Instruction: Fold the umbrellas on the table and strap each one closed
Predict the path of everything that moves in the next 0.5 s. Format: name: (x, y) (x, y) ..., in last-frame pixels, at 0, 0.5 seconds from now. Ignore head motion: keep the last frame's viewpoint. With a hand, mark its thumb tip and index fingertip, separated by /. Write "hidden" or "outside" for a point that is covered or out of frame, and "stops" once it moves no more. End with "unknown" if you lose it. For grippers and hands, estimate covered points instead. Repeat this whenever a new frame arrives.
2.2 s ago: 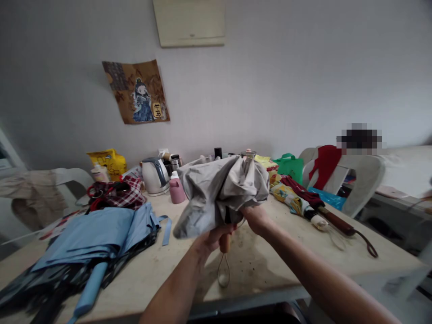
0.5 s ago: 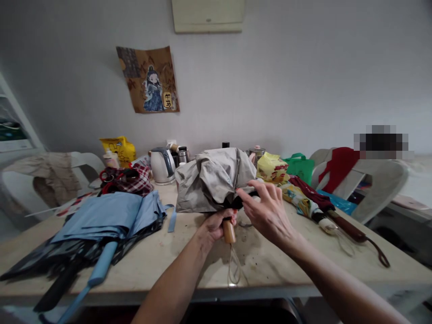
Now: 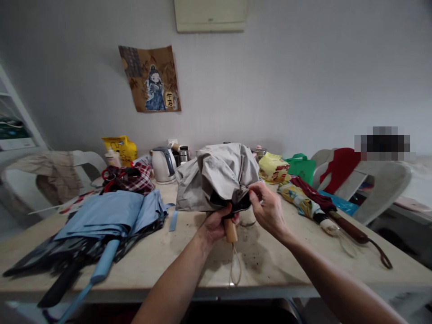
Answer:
right hand: (251, 192)/(248, 193) (247, 203)/(248, 195)

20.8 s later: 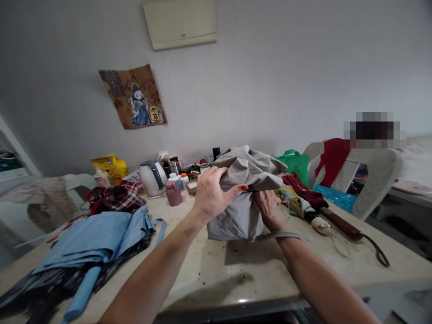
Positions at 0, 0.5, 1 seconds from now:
left hand: (243, 183)/(230, 172) (241, 213)/(232, 198) (231, 207)/(217, 192)

